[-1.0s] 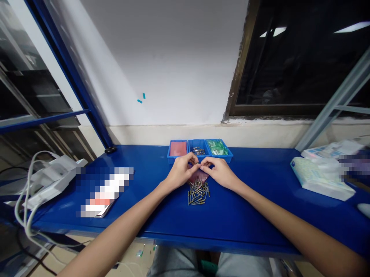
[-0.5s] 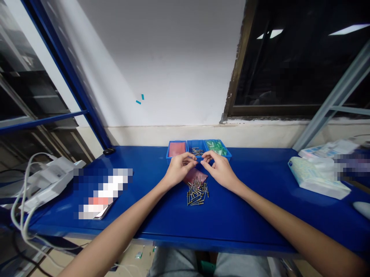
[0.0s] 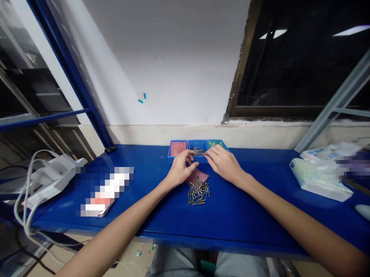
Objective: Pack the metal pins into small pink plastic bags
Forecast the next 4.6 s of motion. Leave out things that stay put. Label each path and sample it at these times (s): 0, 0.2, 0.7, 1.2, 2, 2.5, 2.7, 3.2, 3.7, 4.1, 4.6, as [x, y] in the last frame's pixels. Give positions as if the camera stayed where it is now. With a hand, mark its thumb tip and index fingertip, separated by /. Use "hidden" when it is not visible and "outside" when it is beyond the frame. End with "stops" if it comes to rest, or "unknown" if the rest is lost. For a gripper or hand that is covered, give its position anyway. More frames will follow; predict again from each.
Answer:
metal pin: hidden hidden hidden hidden hidden hidden [191, 168] [198, 166] [198, 164] stops
left hand: [198, 163]/[197, 155] [193, 163]/[196, 154] [189, 170]/[195, 165] [191, 186]/[195, 183] [188, 184]/[190, 182] [187, 174]/[187, 174] [191, 170]/[190, 171] [198, 165]/[200, 165] [197, 164]/[200, 164] [199, 162]/[199, 161] [200, 163]/[199, 163]
right hand: [206, 156]/[204, 157] [205, 148]/[203, 144] [206, 166]/[202, 167] [203, 172]/[201, 175] [200, 176]/[198, 180] [200, 175]/[199, 178] [200, 173]/[197, 172] [200, 170]/[200, 175] [199, 166]/[202, 174] [201, 164]/[200, 165] [201, 163]/[200, 166]

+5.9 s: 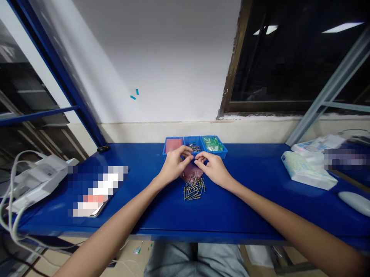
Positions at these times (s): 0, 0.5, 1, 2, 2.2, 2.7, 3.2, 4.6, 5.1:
metal pin: [193, 157] [190, 150] hidden hidden hidden hidden hidden hidden hidden
left hand: [193, 157]/[193, 154] [188, 150]/[189, 147] [182, 159]/[188, 156] [183, 175]/[185, 176] [183, 171]/[184, 172] [193, 162]/[195, 161] [193, 165]/[194, 163] [195, 163]/[195, 160] [192, 160]/[195, 159]
right hand: [196, 161]/[195, 161] [200, 154]/[199, 157] [198, 162]/[198, 165] [195, 173]/[193, 176] [195, 171]/[194, 174] [194, 168]/[194, 169] [198, 162]/[198, 167] [196, 162]/[196, 164] [197, 161]/[196, 163]

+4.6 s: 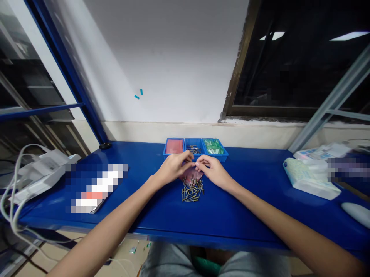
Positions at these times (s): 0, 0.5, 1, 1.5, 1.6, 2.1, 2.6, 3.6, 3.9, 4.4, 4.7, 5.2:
metal pin: [194, 164] [194, 161] [194, 162] [194, 162] [195, 163] [190, 157] hidden hidden hidden hidden hidden hidden
left hand: [195, 164]/[195, 161] [192, 161]/[195, 160] [194, 161]/[193, 161] [193, 162]/[196, 162] [195, 163]/[194, 163] [191, 157]/[191, 156] [186, 164]/[184, 166] [194, 175]/[200, 177] [192, 173]/[196, 176] [192, 170]/[194, 173] [191, 165]/[193, 167] [192, 162]/[194, 163]
right hand: [196, 163]/[196, 166] [197, 162]/[196, 164] [196, 163]/[195, 165] [196, 163]/[196, 164] [197, 163]/[195, 163] [199, 160]/[197, 164] [200, 159]/[196, 159] [205, 167]/[203, 168] [202, 173]/[202, 177] [198, 176]/[200, 179] [199, 167]/[199, 171] [197, 163]/[196, 166]

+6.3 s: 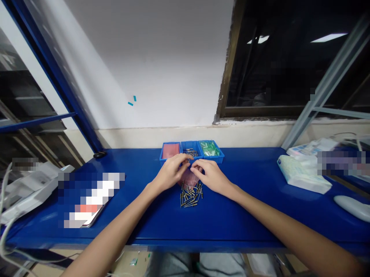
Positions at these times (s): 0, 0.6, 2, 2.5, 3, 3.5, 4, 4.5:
left hand: [189, 163]/[194, 160] [192, 168]/[190, 168] [191, 166]/[191, 165] [180, 146]/[183, 144] [187, 182]/[185, 178] [190, 173]/[188, 172] [188, 166]/[186, 167] [187, 163]/[186, 163]
right hand: [193, 169]/[192, 172] [197, 167]/[196, 172] [193, 169]/[191, 170] [196, 150]/[194, 151] [196, 174]/[194, 178] [196, 173]/[195, 177] [196, 173]/[195, 179] [199, 171]/[198, 174]

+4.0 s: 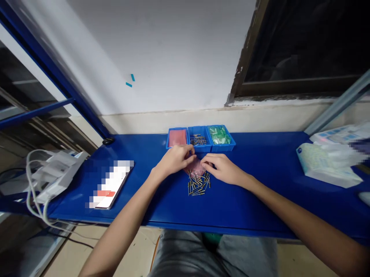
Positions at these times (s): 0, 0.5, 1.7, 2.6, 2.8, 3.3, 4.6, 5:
left hand: [196, 156]/[194, 156] [195, 153]/[194, 152] [194, 156]/[201, 148] [196, 157]/[199, 156] [198, 161]/[200, 159] [205, 162]/[200, 164] [202, 156]/[201, 155] [201, 160]/[205, 154]
right hand: [204, 163]/[203, 168] [208, 161]/[206, 163] [201, 171]/[202, 172] [208, 158]/[204, 159] [207, 157]/[204, 158] [202, 158]/[204, 161] [203, 157]/[202, 158] [205, 155]/[204, 154]

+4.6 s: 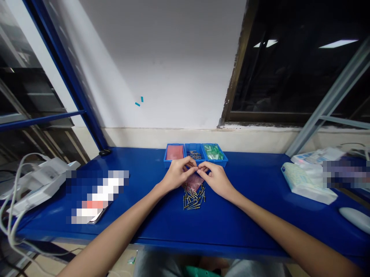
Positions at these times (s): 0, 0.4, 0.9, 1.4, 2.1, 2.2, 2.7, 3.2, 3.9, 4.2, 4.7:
left hand: [197, 167]/[197, 167] [196, 172]/[200, 166] [197, 168]/[195, 169] [184, 159]/[186, 156] [184, 175]/[190, 175] [186, 181]/[191, 180] [185, 185]/[188, 185] [187, 169]/[188, 170] [193, 170]/[195, 169] [193, 168]/[194, 169] [196, 168]/[195, 167]
right hand: [198, 169]/[197, 170] [201, 167]/[200, 166] [199, 171]/[197, 173] [203, 155]/[201, 151] [196, 176]/[195, 179] [196, 176]/[196, 179] [196, 178]/[197, 181] [194, 176]/[195, 179] [197, 171]/[198, 177] [197, 171]/[197, 176] [196, 170]/[194, 172]

